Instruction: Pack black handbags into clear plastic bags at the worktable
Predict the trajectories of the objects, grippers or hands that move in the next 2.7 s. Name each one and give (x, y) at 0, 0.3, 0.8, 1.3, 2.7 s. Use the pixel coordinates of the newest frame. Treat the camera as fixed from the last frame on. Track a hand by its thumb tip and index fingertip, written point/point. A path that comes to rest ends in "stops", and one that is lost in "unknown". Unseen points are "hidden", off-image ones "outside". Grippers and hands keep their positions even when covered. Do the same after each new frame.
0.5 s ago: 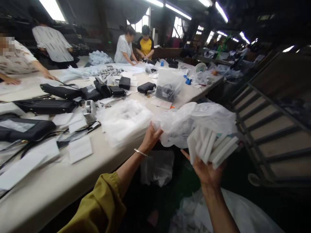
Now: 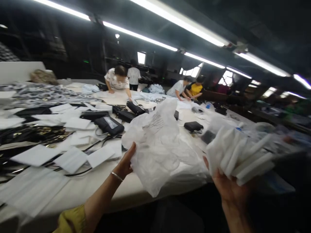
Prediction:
translucent white plastic bag: (158, 148) (117, 150) (78, 186) hidden (72, 202)
stack of white foam pads: (204, 206) (167, 182) (125, 156) (125, 158) (125, 153)
left hand: (137, 142)/(145, 147) (89, 151)/(101, 157) (7, 225)/outside unknown

